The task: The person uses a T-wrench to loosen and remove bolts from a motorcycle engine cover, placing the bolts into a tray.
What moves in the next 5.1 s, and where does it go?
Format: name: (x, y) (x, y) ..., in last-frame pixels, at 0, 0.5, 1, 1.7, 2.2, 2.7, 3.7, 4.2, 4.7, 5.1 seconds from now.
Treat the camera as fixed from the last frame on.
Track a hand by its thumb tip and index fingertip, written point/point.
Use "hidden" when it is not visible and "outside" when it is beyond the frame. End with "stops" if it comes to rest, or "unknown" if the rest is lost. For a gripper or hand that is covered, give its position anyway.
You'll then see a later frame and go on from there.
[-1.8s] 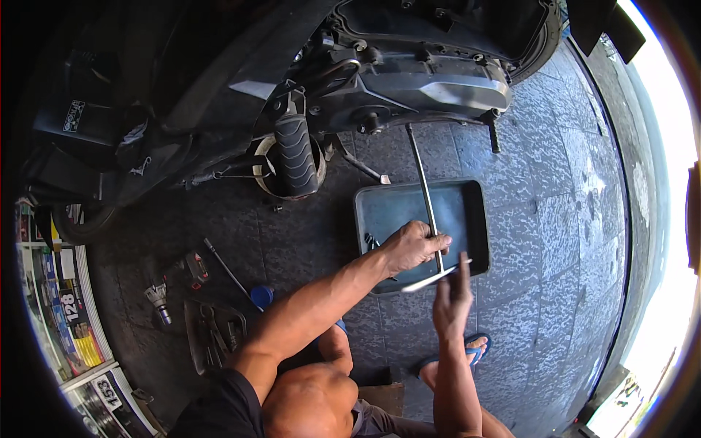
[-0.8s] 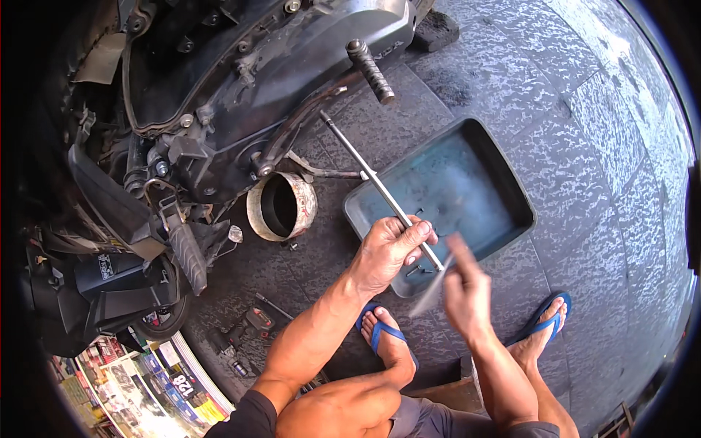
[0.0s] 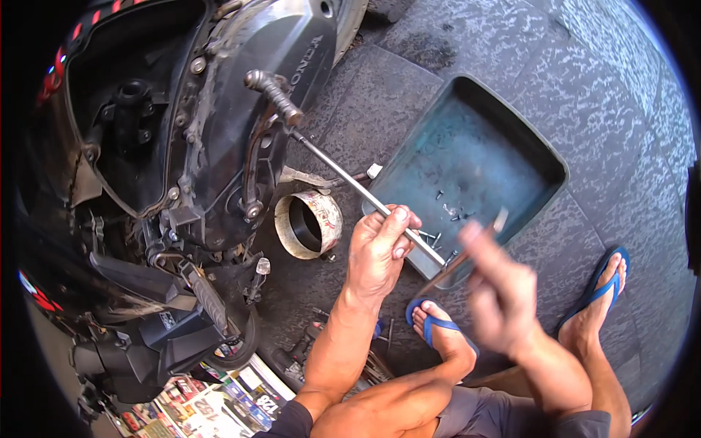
metal T-handle socket wrench: (372, 200) (385, 191) (370, 194) (378, 201) (380, 199) (456, 153) (381, 230) (371, 229) stops
left hand: (401, 210)/(411, 217) (396, 191)/(408, 200) (384, 188)/(396, 201) (278, 366)/(345, 273) (301, 342)/(385, 299) (426, 235)/(422, 228) (292, 175)/(306, 178) (343, 212)/(376, 202) (393, 249)/(415, 264) (384, 235)/(396, 249)
right hand: (467, 293)/(454, 248) (452, 315)/(422, 283) (475, 283)/(466, 270) (393, 280)/(425, 213) (411, 260)/(429, 224) (512, 219)/(510, 203) (439, 272)/(438, 253) (414, 271)/(409, 265) (450, 306)/(437, 278) (436, 336)/(435, 339)

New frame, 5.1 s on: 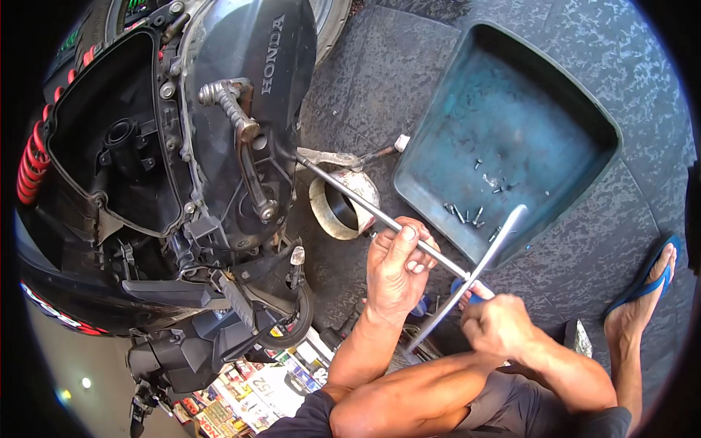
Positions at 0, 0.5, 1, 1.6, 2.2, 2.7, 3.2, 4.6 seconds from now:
metal T-handle socket wrench: (389, 221) (387, 218) (384, 215) (381, 223) (379, 211) (378, 201) (374, 213) (487, 121)
left hand: (406, 224)/(421, 237) (395, 216)/(403, 224) (384, 210)/(394, 218) (384, 208)/(389, 217) (386, 196)/(397, 213) (431, 225)/(446, 236) (373, 228)/(406, 221) (480, 213)/(470, 212)
right hand: (474, 324)/(474, 325) (468, 328)/(463, 325) (461, 326)/(458, 318) (470, 315)/(462, 292) (474, 272)/(469, 287) (479, 286)/(465, 246) (418, 299)/(426, 226) (542, 195)/(553, 192)

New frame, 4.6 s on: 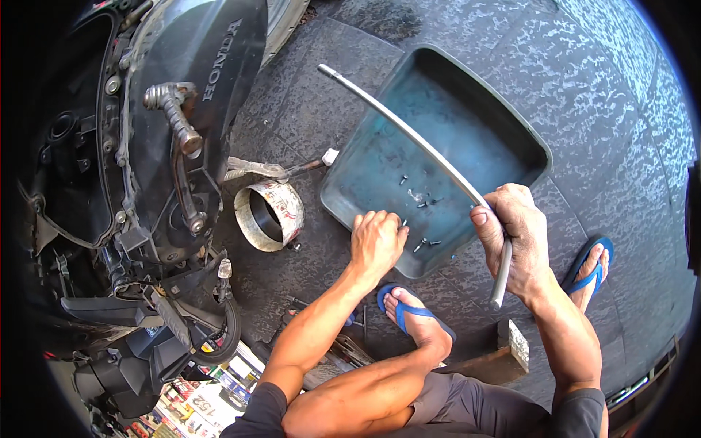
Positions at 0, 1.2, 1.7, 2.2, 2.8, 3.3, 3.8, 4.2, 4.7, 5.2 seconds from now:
metal T-handle socket wrench: (422, 142) (319, 264) (304, 265) (290, 249) (297, 264) (311, 256) (312, 246) (300, 258) stops
left hand: (405, 225)/(396, 225) (224, 213)/(238, 213) (217, 209)/(227, 212) (325, 269)/(362, 271) (331, 269)/(349, 284) (351, 288)/(362, 296) (339, 278)/(349, 285) (330, 273)/(335, 273) (316, 268)/(327, 274) (319, 264)/(334, 271)
right hand: (471, 212)/(481, 209) (379, 300)/(389, 293) (359, 306)/(371, 301) (356, 281)/(351, 306) (375, 329)/(366, 299) (381, 320)/(378, 293) (384, 330)/(381, 323) (400, 322)/(397, 315) (384, 333)/(380, 322) (362, 310)/(370, 295)

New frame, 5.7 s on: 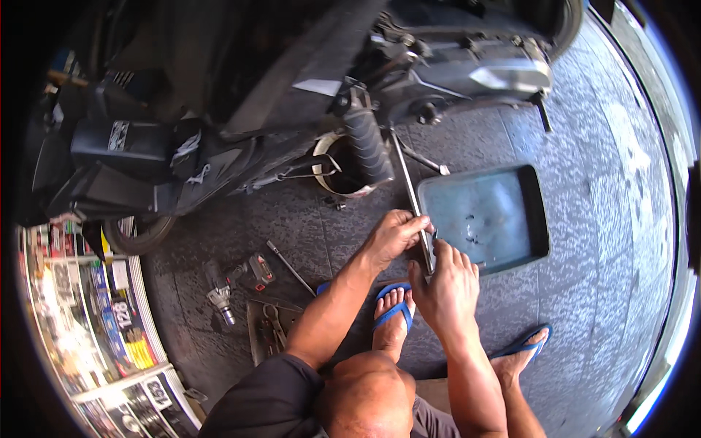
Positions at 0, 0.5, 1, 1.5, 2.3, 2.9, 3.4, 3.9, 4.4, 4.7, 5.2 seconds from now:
metal T-handle socket wrench: (412, 199) (413, 208) (502, 239) (502, 264) (428, 253) (403, 229) (399, 221) (390, 216) (388, 215) (384, 211) (382, 211)
small engine cover bolt: hidden hidden hidden hidden (384, 159) (352, 128) (351, 128) hidden hidden hidden hidden
left hand: (424, 219)/(428, 231) (377, 217)/(423, 225) (448, 240)/(447, 238) (451, 232)/(451, 227) (393, 165)/(396, 173) (369, 139)/(373, 138) (369, 137)/(372, 134) (403, 239)/(409, 256) (406, 229)/(405, 247) (398, 219)/(396, 232) (395, 208)/(394, 223)
right hand: (420, 263)/(436, 249) (412, 241)/(423, 242) (506, 283)/(511, 288) (498, 310)/(501, 321) (445, 307)/(449, 306) (413, 271)/(422, 269) (405, 259)/(416, 259) (390, 282)/(378, 272) (393, 309)/(392, 294) (395, 308)/(392, 305) (398, 299)/(418, 272)

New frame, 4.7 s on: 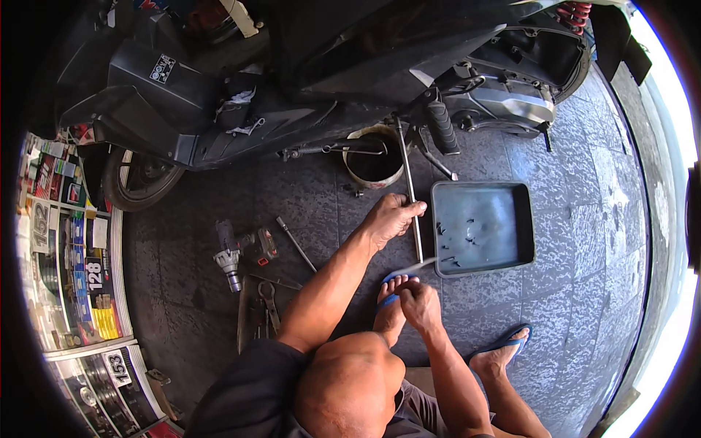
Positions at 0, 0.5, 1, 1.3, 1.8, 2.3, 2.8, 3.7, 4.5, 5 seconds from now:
metal T-handle socket wrench: (412, 195) (412, 193) (414, 197) (413, 195) (410, 195) (400, 197) (400, 204) (489, 233) (451, 237) (438, 212)
left hand: (424, 203)/(419, 215) (424, 193)/(419, 206) (433, 225)/(425, 237) (430, 219)/(425, 224) (426, 212)/(423, 221) (333, 214)/(383, 214) (333, 202)/(369, 213) (443, 200)/(445, 206) (408, 146)/(417, 145) (383, 123)/(395, 126)
right hand: (401, 290)/(397, 288) (415, 274)/(437, 250) (402, 292)/(399, 288) (414, 290)/(406, 288) (426, 285)/(436, 267) (376, 254)/(402, 247) (396, 246)/(408, 251) (492, 285)/(488, 294) (465, 291)/(464, 302) (456, 278)/(461, 280)

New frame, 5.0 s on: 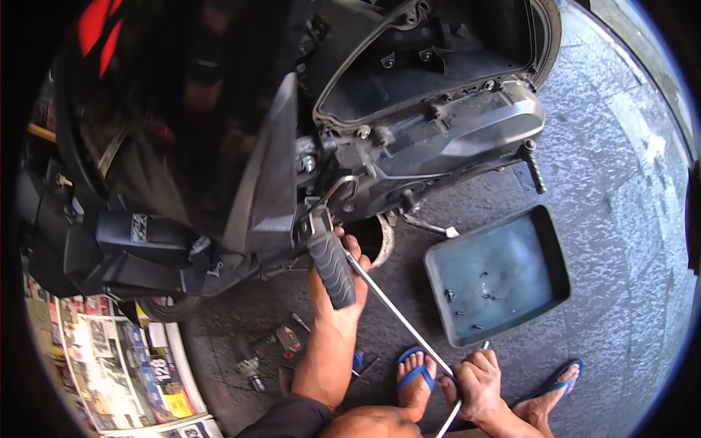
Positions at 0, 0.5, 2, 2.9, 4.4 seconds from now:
metal T-handle socket wrench: (403, 320) (363, 313) (373, 321) (358, 322) (384, 322)
left hand: (316, 238)/(334, 231) (303, 229)/(323, 222) (388, 336)/(393, 354) (369, 329)/(379, 338) (386, 303)/(389, 320)
right hand: (442, 378)/(451, 377) (413, 399)/(415, 387) (386, 400)/(390, 373) (370, 396)/(366, 384) (395, 395)/(389, 389)

